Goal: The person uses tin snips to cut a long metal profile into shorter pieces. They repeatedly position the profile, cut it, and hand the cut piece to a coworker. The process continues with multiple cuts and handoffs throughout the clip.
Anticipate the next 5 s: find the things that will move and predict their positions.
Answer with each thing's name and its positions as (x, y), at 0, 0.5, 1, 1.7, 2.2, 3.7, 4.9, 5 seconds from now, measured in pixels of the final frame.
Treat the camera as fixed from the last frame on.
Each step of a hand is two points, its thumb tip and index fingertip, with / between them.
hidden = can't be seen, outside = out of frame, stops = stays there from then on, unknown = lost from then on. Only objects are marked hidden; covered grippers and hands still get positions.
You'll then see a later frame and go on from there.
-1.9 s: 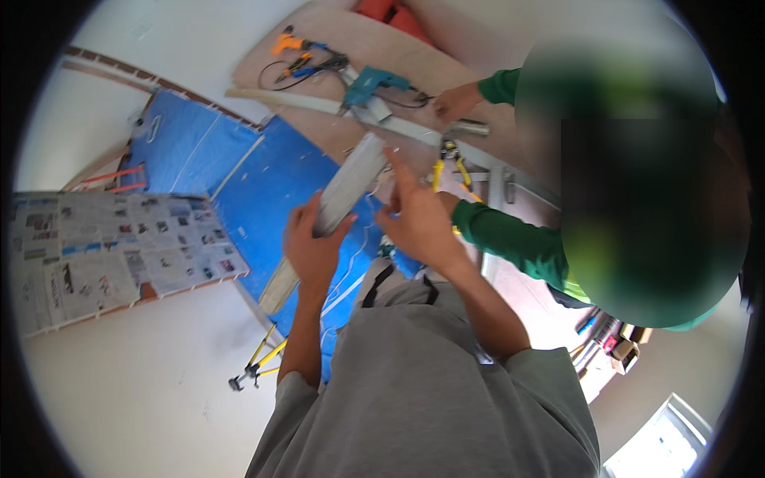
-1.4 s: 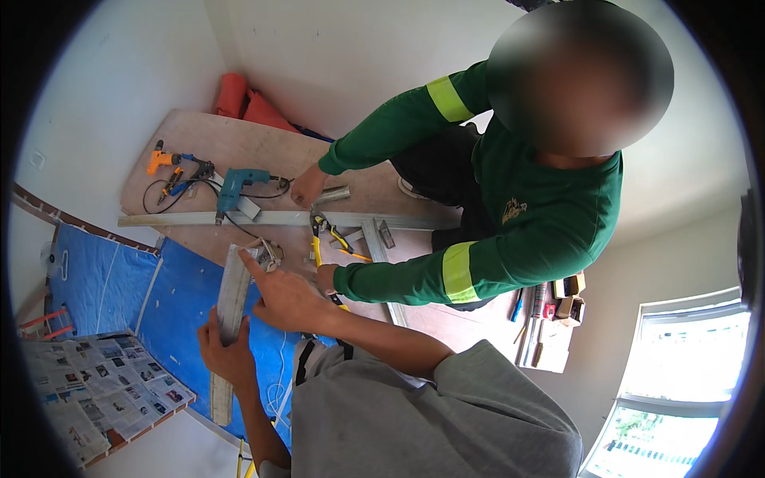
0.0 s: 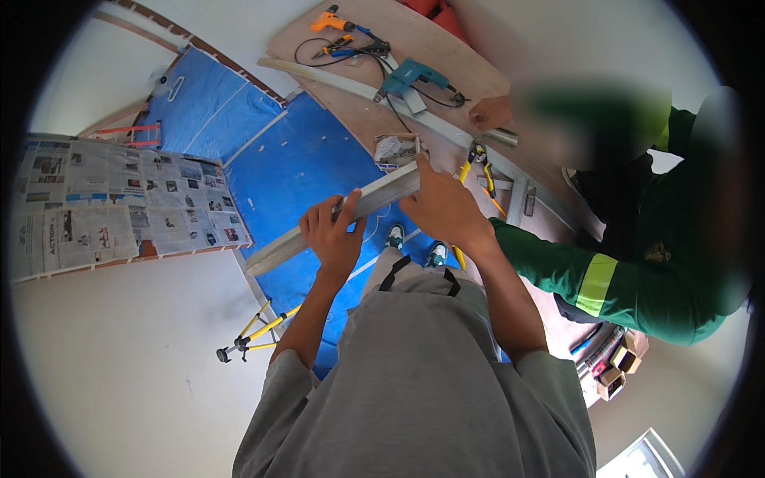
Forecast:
long silver metal profile: (338, 215) (332, 227) (369, 258) (364, 281) (373, 283) (367, 287) (350, 313) (350, 313)
left hand: (364, 220)/(355, 192) (354, 231)/(342, 207) (391, 261)/(375, 231) (394, 281)/(375, 250) (403, 280)/(387, 246) (401, 282)/(385, 251) (381, 310)/(366, 278) (380, 312)/(366, 280)
right hand: (409, 202)/(427, 159) (428, 207)/(441, 171) (431, 216)/(438, 201) (426, 214)/(429, 209) (442, 204)/(437, 210) (425, 214)/(433, 200) (410, 239)/(418, 219) (412, 238)/(419, 218)

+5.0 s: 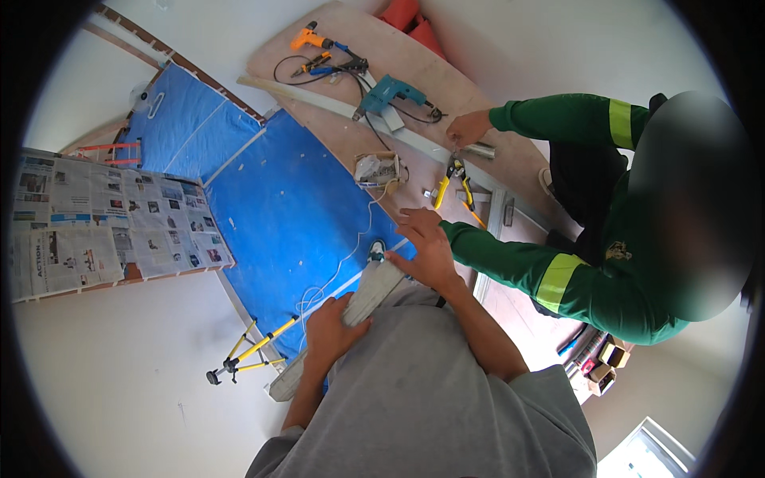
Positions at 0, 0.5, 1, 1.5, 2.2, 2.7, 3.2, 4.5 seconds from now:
long silver metal profile: (341, 325) (343, 275) (379, 222) (379, 192) (368, 192) (381, 184) (377, 196) (244, 231)
yellow-handled tin snips: (433, 254) (433, 254) (433, 254) (433, 254) (433, 254) (433, 254) (438, 235) (247, 353)
left hand: (369, 322)/(354, 293) (364, 284)/(348, 253) (394, 235)/(390, 200) (400, 206)/(394, 169) (394, 205)/(385, 162) (423, 201)/(411, 154) (400, 197)/(389, 166) (256, 243)/(271, 208)
right hand: (396, 250)/(402, 231) (425, 217)/(414, 214) (461, 164)/(447, 153) (476, 124)/(464, 114) (485, 122)/(484, 118) (472, 206)/(470, 205) (428, 259)/(460, 235) (365, 319)/(358, 274)

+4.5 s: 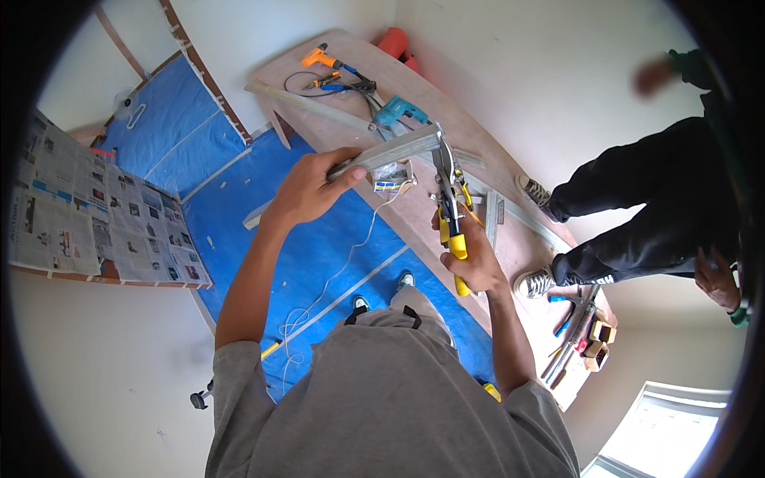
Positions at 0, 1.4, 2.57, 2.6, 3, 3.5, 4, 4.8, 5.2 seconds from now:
long silver metal profile: (338, 170) (310, 204) (380, 197) (381, 196) (388, 206) (425, 148) (457, 97) (457, 97) (482, 100)
yellow-handled tin snips: (449, 206) (417, 251) (459, 261) (459, 259) (505, 206) (490, 242) (482, 230) stops
left hand: (369, 171)/(362, 157) (348, 208)/(337, 195) (428, 198)/(411, 178) (429, 198)/(412, 178) (427, 201)/(420, 190) (469, 148)/(460, 131) (362, 324)/(382, 291) (447, 168)/(427, 127) (505, 107)/(501, 83)
right hand: (447, 261)/(438, 221) (412, 295)/(407, 263) (448, 280)/(462, 271) (448, 278)/(462, 269) (444, 201)/(433, 185) (447, 189)/(453, 170) (491, 342)/(497, 324) (500, 310)/(501, 292) (517, 192)/(522, 167)

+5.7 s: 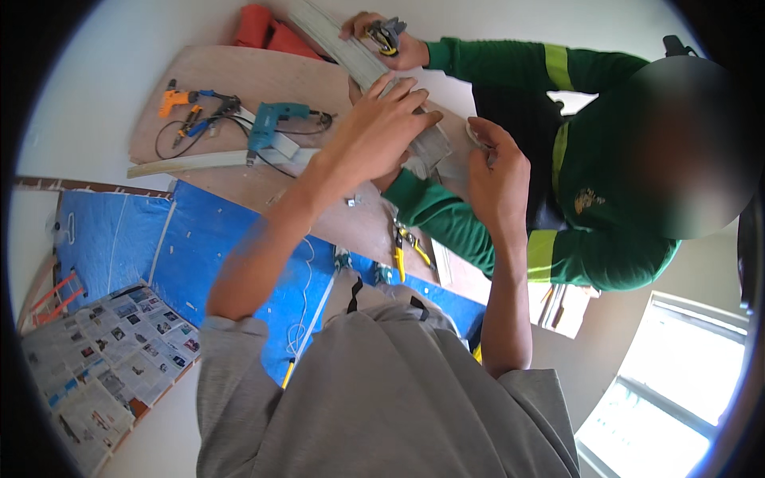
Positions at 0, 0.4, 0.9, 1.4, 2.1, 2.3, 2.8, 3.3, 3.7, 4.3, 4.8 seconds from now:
long silver metal profile: (368, 72) (327, 90) (295, 94) (287, 91) (371, 60) stops
left hand: (406, 134)/(433, 115) (396, 135)/(396, 133) (377, 133)/(384, 140) (376, 136)/(376, 140) (331, 187)/(340, 158) (306, 342)/(309, 303) (343, 388)/(342, 361) (357, 382)/(356, 354) (363, 381)/(361, 354) (366, 376)/(366, 349) (368, 367)/(368, 339)
right hand: (478, 150)/(475, 121) (457, 180)/(448, 154) (421, 185)/(401, 171) (419, 163)/(405, 147) (458, 364)/(463, 338) (472, 375)/(466, 349) (478, 364)/(462, 339) (481, 358)/(464, 335) (484, 356)/(465, 333) (485, 355)/(467, 328) (489, 349)/(468, 326)

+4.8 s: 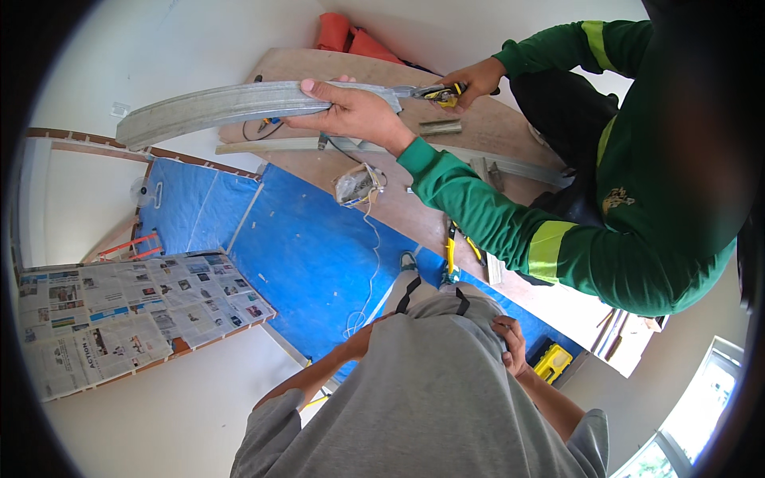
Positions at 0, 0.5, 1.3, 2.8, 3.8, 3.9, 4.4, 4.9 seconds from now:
left hand: (392, 349)/(399, 322) (396, 348)/(402, 320) (377, 374)/(392, 352) (413, 376)/(422, 349) (415, 371)/(419, 342) stops
right hand: (505, 354)/(494, 327) (506, 352)/(494, 325) (474, 384)/(479, 367) (518, 373)/(512, 352) (523, 379)/(513, 353) stops

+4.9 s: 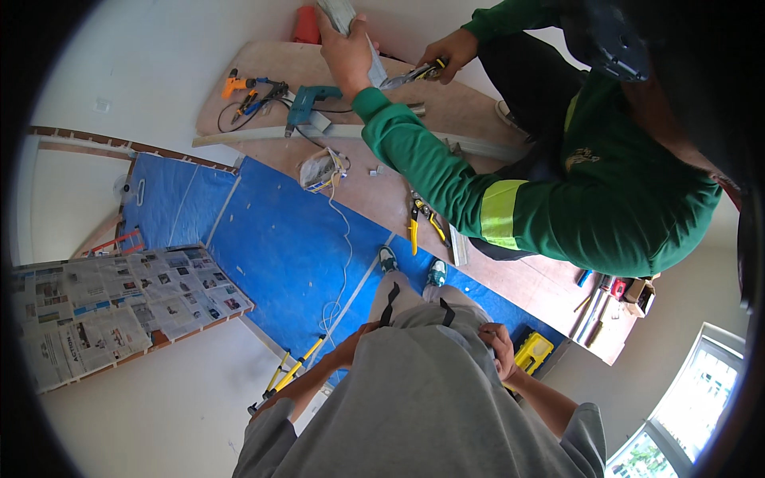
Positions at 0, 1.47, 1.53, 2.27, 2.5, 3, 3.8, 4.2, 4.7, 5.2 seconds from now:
right hand: (491, 365)/(479, 340) (484, 363)/(472, 340) (484, 362)/(472, 339) (487, 356)/(475, 334) (486, 356)/(475, 334) (485, 354)/(474, 333) (487, 354)/(475, 333) (487, 355)/(477, 334) (473, 298)/(480, 287) (410, 311)/(424, 296)

